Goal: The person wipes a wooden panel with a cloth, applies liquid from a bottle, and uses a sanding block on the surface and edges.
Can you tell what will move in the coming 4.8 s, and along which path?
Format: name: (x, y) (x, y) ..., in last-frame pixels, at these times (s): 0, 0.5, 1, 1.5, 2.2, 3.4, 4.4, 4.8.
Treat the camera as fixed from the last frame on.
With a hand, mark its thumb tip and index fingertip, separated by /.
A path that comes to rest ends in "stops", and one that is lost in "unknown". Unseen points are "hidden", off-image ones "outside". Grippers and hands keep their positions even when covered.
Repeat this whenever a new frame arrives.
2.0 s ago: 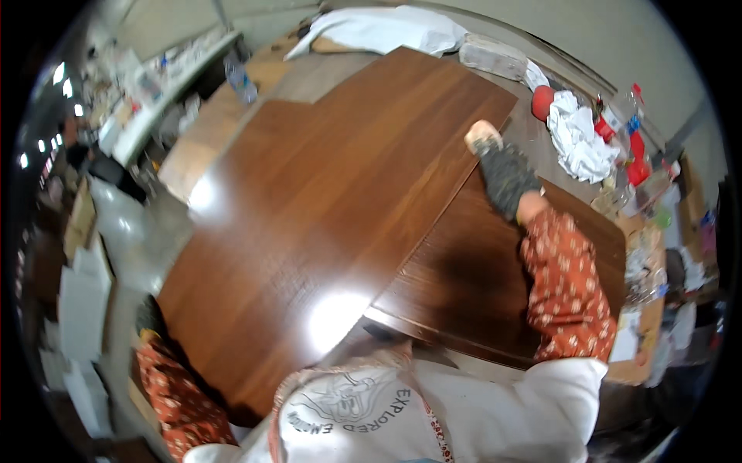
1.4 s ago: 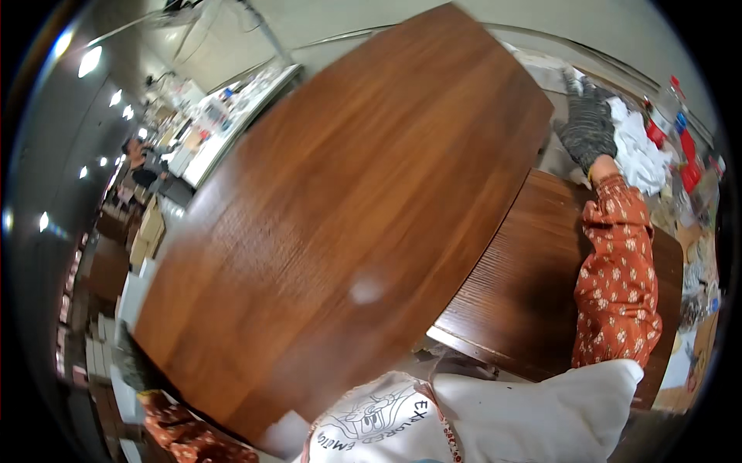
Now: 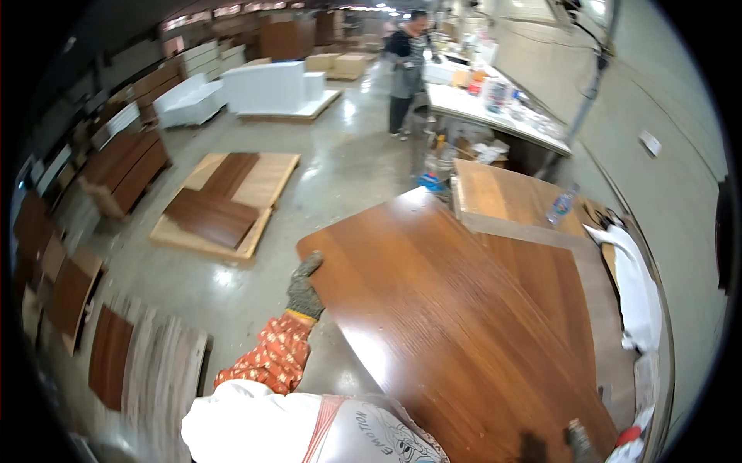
brown wooden panel: (446, 330) (451, 328) (413, 334) (240, 288) (167, 282) (105, 223) (163, 172) (177, 223)
left hand: (318, 256)/(332, 247) (343, 308)/(358, 296) (314, 358)/(326, 355) (237, 340)/(247, 336) (166, 328)/(173, 329) (97, 264)/(100, 267) (141, 157)/(144, 153) (179, 199)/(182, 200)
right hand: (561, 431)/(593, 403) (591, 363)/(593, 368) (554, 310)/(580, 328) (197, 242)/(214, 206) (192, 196)/(190, 191) (130, 174)/(127, 172) (149, 191)/(153, 203) (147, 242)/(154, 251)

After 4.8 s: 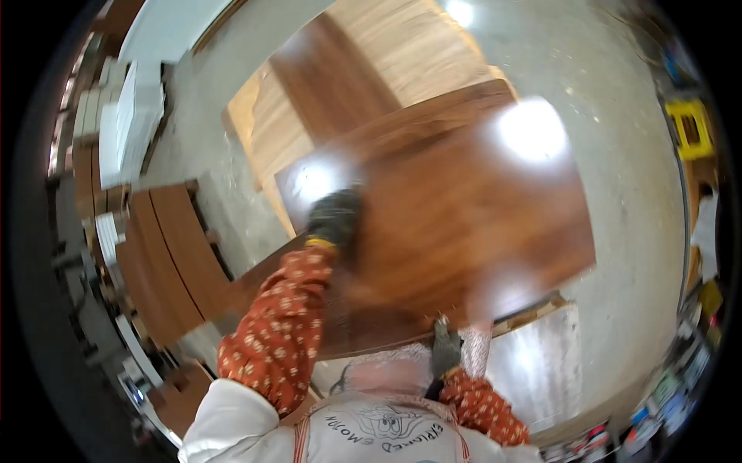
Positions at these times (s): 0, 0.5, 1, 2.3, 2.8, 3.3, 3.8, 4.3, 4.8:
brown wooden panel: (423, 237) (415, 282) (404, 309) (396, 313) (409, 308) (422, 231) (459, 190) (445, 161) (431, 150)
left hand: (352, 200)/(351, 192) (442, 222)/(444, 221) (451, 227)/(444, 239) (460, 231)/(459, 240) (450, 230)/(450, 244) (433, 203)/(430, 203) (416, 140)/(427, 127) (417, 113)/(415, 104) (390, 232)/(394, 197)
right hand: (426, 332)/(443, 318) (441, 363)/(470, 344) (509, 239)/(516, 216) (323, 269)/(317, 275) (611, 275)/(616, 277) (518, 319)/(505, 322) (475, 284)/(484, 273) (473, 212)/(463, 220) (461, 200)/(460, 208)

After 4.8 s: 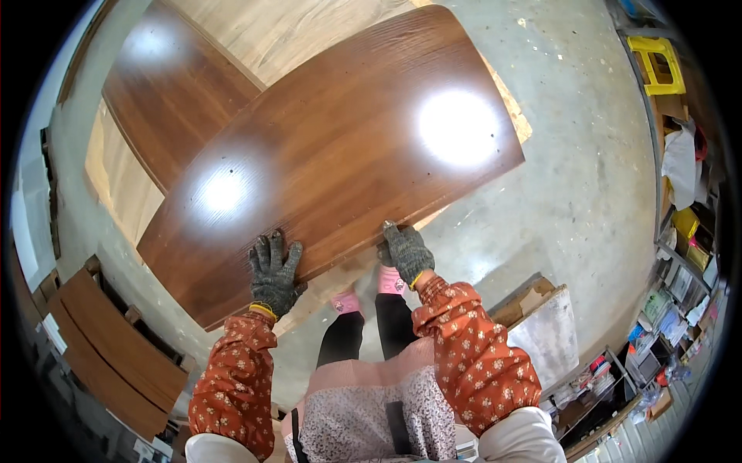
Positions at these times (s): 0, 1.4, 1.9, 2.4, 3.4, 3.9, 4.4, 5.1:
brown wooden panel: (330, 162) (581, 121) stops
left hand: (303, 287)/(295, 242) (615, 190)/(594, 176) (704, 146)/(698, 139) unknown
right hand: (386, 226)/(387, 233) (582, 334)/(576, 332) (633, 299)/(626, 295) (718, 281)/(714, 280) unknown

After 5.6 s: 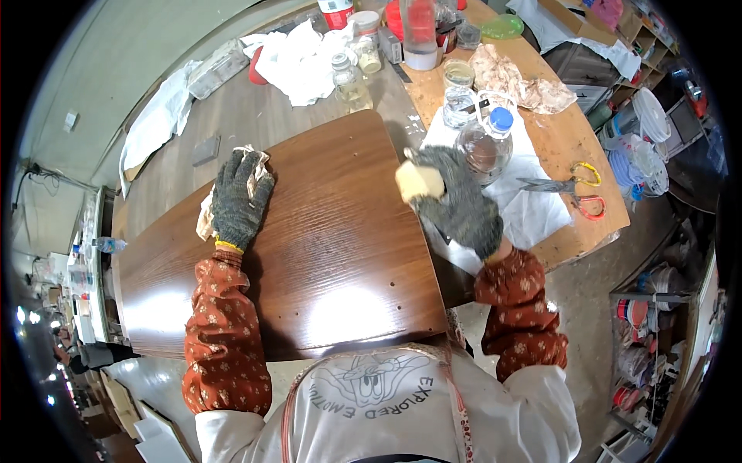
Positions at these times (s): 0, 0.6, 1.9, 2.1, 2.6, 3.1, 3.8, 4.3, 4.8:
stained wiping cloth: (233, 191) (233, 192) (155, 333) (155, 335) (149, 346) (142, 343) (145, 343) (165, 365) (176, 383)
yellow sanding sponge block: (419, 182) (441, 255) (162, 213) (147, 234) (237, 153) (125, 239) (110, 305) (116, 330) (133, 359)
left hand: (267, 180)/(255, 156) (265, 174)/(259, 153) (162, 325)/(151, 313) (162, 327)/(150, 316) (146, 343)/(141, 341) (149, 346)/(138, 340) (161, 348)/(149, 342) (175, 370)/(165, 363) (182, 385)/(174, 380)
right hand: (412, 194)/(416, 153) (436, 272)/(430, 229) (180, 204)/(187, 192) (160, 224)/(166, 213) (242, 159)/(247, 130) (133, 235)/(133, 216) (120, 298)/(118, 287) (129, 323)/(125, 315) (153, 355)/(146, 350)

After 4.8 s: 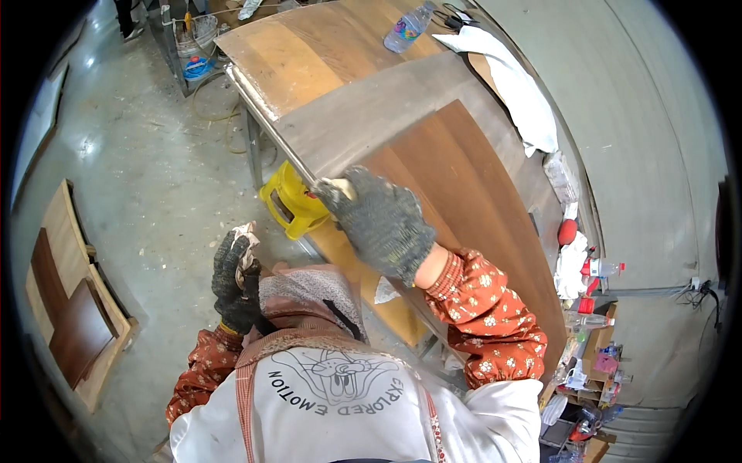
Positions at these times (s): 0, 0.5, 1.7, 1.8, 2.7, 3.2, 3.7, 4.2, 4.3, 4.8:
stained wiping cloth: (245, 247) (229, 238) (400, 208) (401, 205) (389, 174) (353, 135) (455, 271) (457, 358) (439, 366) (313, 398)
yellow sanding sponge block: (337, 190) (437, 298) (458, 326) (496, 378) (519, 417) (515, 426) (527, 420) (525, 402) (522, 402) (520, 396)
left hand: (251, 262)/(243, 239) (236, 253)/(231, 230) (400, 225)/(426, 217) (411, 225)/(428, 213) (395, 187)/(409, 171) (366, 139)/(371, 123) (456, 275)/(463, 259) (441, 370)/(460, 362) (426, 377)/(443, 367) (307, 394)/(304, 382)
right hand: (342, 224)/(328, 191) (422, 311)/(438, 284) (442, 331)/(463, 319) (490, 378)/(506, 373) (518, 416)/(529, 416) (511, 425)/(522, 425) (520, 423)/(535, 416) (522, 410)/(527, 403) (522, 410)/(522, 403) (519, 407)/(514, 401)

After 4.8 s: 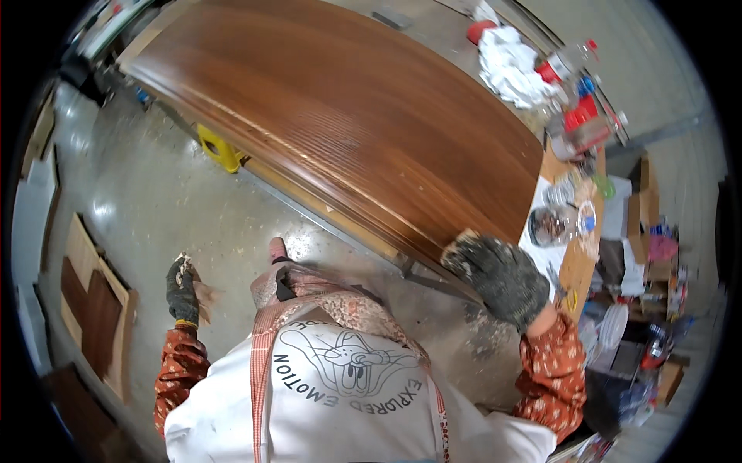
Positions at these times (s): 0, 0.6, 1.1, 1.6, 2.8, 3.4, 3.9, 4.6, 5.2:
stained wiping cloth: (195, 280) (186, 267) (183, 295) (180, 275) (136, 87) (408, 246) (131, 98) (116, 83) (134, 77)
yellow sanding sponge block: (461, 247) (263, 117) (154, 50) (193, 61) (407, 233) (533, 280) (460, 247) (489, 198) (500, 214)
left hand: (184, 270)/(182, 258) (173, 256)/(172, 248) (166, 292)/(167, 287) (166, 267)/(168, 262) (140, 101)/(137, 83) (422, 301)/(443, 288) (127, 109)/(132, 95) (126, 88)/(129, 76) (137, 79)/(131, 66)
right hand: (473, 276)/(448, 258) (284, 124)/(253, 111) (163, 52)/(147, 49) (210, 62)/(179, 61) (427, 260)/(392, 227) (516, 298)/(557, 272) (440, 256)/(499, 231) (479, 216)/(495, 197) (482, 232)/(503, 213)

